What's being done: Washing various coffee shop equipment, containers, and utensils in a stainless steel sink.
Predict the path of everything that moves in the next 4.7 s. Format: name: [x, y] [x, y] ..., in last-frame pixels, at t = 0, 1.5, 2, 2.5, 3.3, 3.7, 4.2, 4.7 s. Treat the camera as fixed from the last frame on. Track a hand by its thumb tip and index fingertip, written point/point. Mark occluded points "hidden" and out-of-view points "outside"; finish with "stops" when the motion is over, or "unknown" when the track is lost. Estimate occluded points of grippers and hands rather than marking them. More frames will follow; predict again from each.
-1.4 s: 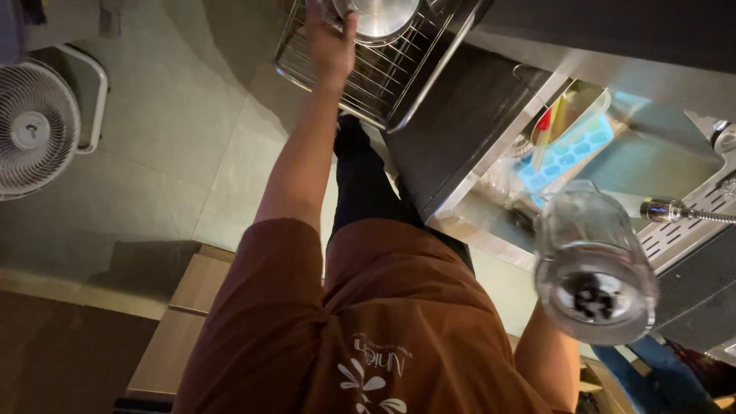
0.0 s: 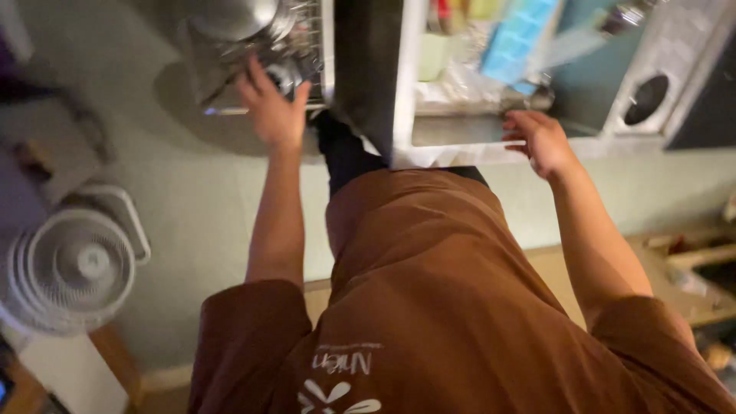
tall clear shaker cup: hidden [509, 74] [580, 32] [557, 47] [553, 34] [547, 33] [557, 53] [693, 60]
left hand: [309, 85]/[249, 57] [524, 90]/[480, 65] [586, 46]/outside [562, 79]/[576, 35] [561, 62]/[550, 14] [584, 59]/outside [572, 38]/[545, 2] [452, 54]/[456, 27]
right hand: [519, 115]/[506, 116] [506, 98]/[509, 49] [623, 34]/[618, 18] [532, 26]/[525, 21] [601, 51]/[593, 63] [543, 47]/[536, 55] [588, 39]/[549, 51] [667, 91]/[731, 58]

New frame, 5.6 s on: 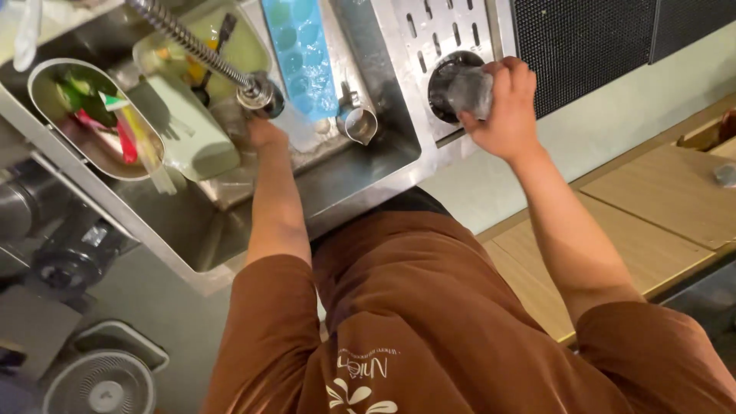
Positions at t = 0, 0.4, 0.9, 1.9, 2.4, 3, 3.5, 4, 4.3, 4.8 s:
tall clear shaker cup: [468, 92] [586, 3] [608, 11] [626, 17] stops
clear domed shaker lid: hidden hidden [287, 118] [301, 117] [298, 119] [299, 114] [306, 115] [289, 117] [280, 122] [300, 96]
left hand: [274, 111]/[271, 110] [273, 127]/[270, 129] [263, 116]/[275, 103] [285, 99]/[306, 104] [277, 109]/[297, 114] [281, 94]/[306, 98] [290, 95]/[313, 101] [273, 101]/[289, 104] [258, 116]/[280, 101] [299, 80]/[289, 79]
right hand: [466, 110]/[489, 67] [576, 29]/outside [598, 23]/outside [553, 20]/[562, 9] [553, 5]/outside outside [545, 3]/outside [379, 69]/[376, 63] [275, 135]/[280, 131] [305, 99]/[292, 88]

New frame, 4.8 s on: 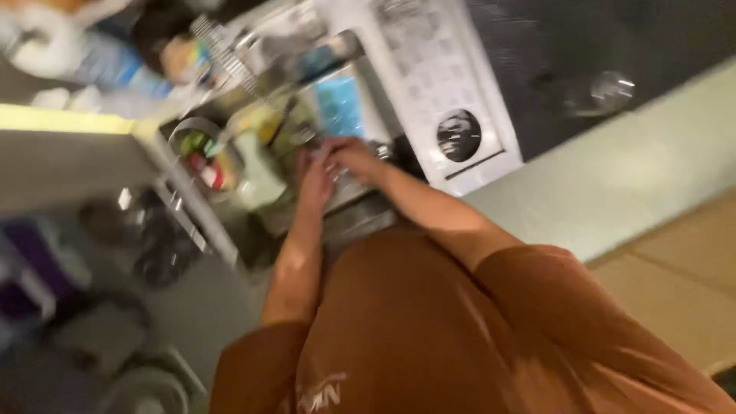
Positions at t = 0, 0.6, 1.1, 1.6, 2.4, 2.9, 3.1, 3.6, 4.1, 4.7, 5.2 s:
clear domed shaker lid: [325, 159] [323, 156] [310, 156] [324, 156] [335, 152] [328, 157] [316, 148] [315, 148] [319, 145] [579, 53] [585, 67]
left hand: [326, 147]/[319, 147] [314, 137]/[309, 133] [297, 133]/[307, 130] [318, 128]/[320, 122] [331, 126]/[343, 128] [314, 137]/[333, 140] [336, 150]/[296, 136] [312, 150]/[310, 141] [319, 144]/[321, 133] [353, 183]/[339, 166] [357, 172]/[337, 167]
right hand: [328, 160]/[319, 152] [317, 129]/[316, 140] [305, 143]/[306, 151] [328, 131]/[319, 136] [334, 128]/[332, 130] [342, 142]/[332, 133] [329, 143]/[323, 134] [333, 131]/[332, 145] [337, 124]/[338, 131] [574, 77]/[609, 51] [564, 100]/[608, 52]

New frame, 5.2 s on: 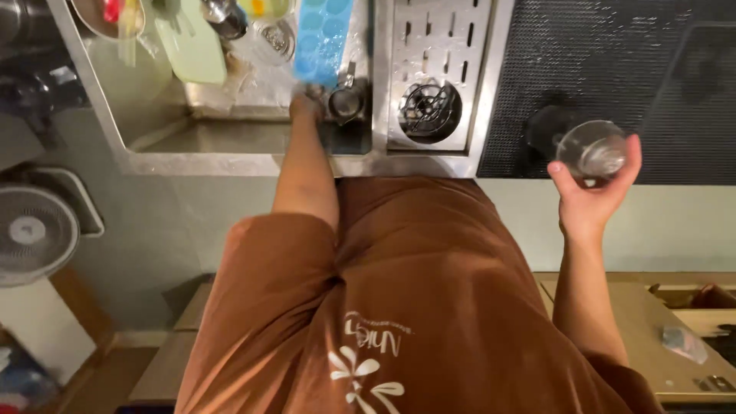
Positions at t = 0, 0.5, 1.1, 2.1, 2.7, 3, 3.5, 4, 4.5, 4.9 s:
tall clear shaker cup: [563, 136] [563, 136] [563, 136] [563, 136] [612, 123] [601, 118] [731, 115] [724, 107] stops
clear domed shaker lid: [593, 152] [605, 126] [610, 137] [610, 137] [630, 134] [629, 129] outside outside stops
small clear shaker cap: hidden hidden [276, 76] [285, 96] [673, 171] [660, 149] outside outside outside outside
translucent plastic measuring cup: hidden hidden hidden hidden hidden [230, 59] [246, 90] [266, 90] [287, 81] [292, 67]
pale green rectangular lid: [191, 41] [191, 41] [191, 41] [191, 41] [199, 26] [188, 23] [205, 58] [195, 74] stops
left hand: [330, 107]/[312, 90] [325, 86]/[283, 72] [310, 64]/[315, 66] [270, 103]/[271, 74] [249, 78]/[235, 66] [229, 68]/[220, 64] [241, 98]/[219, 96] [268, 93]/[240, 80] [308, 77]/[288, 66] [273, 52]/[298, 61]
right hand: [555, 165]/[630, 141] [566, 146]/[647, 115] [446, 155]/[474, 139] [295, 95]/[305, 60] [638, 138]/[672, 139] [613, 129]/[680, 127] outside [697, 111]/[676, 135] [460, 152]/[486, 134] [405, 110]/[433, 89]

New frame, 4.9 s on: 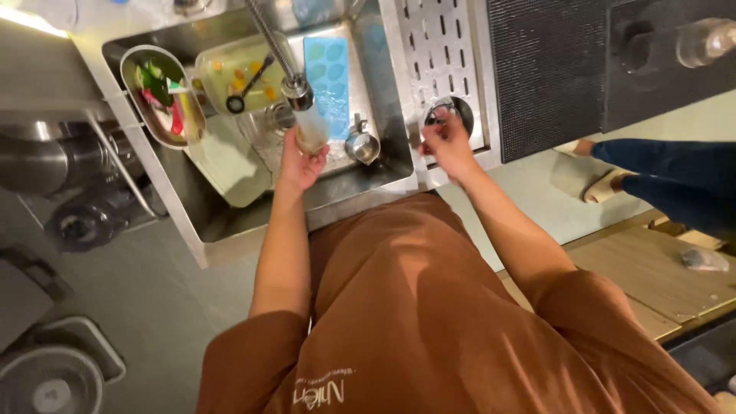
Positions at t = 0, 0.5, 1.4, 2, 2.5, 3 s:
translucent plastic measuring cup: [308, 136] [304, 134] [305, 128] [307, 129] [343, 148] [437, 127]
left hand: [291, 128]/[311, 130] [283, 125]/[292, 120] [302, 153]/[295, 120] [322, 147]/[279, 114] [281, 140]/[266, 132] [271, 143]/[258, 133]
right hand: [430, 129]/[442, 108] [549, 52]/[548, 46] [327, 160]/[307, 152] [333, 156]/[315, 133] [336, 160]/[347, 116] [435, 133]/[455, 103]

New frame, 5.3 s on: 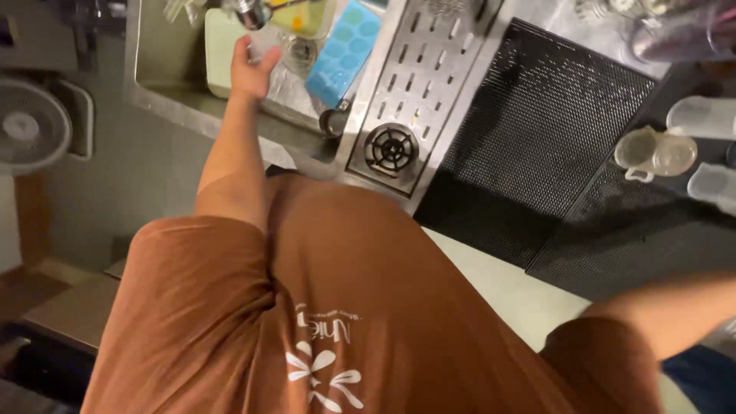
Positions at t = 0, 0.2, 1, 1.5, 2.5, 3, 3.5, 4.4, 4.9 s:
small clear measuring cup: [260, 48] [257, 63] [284, 67] [274, 62] [392, 147] [625, 220] [727, 185] hidden hidden
small clear glass: hidden hidden hidden hidden [269, 79] [267, 94] [262, 74] [265, 68] [279, 66]
left hand: [278, 53]/[255, 38] [269, 47]/[260, 34] [281, 84]/[282, 52] [274, 70]/[272, 46] [289, 92]/[293, 76] [262, 71]/[277, 80] [285, 74]/[264, 81] [262, 78]/[264, 55] [270, 78]/[277, 54]

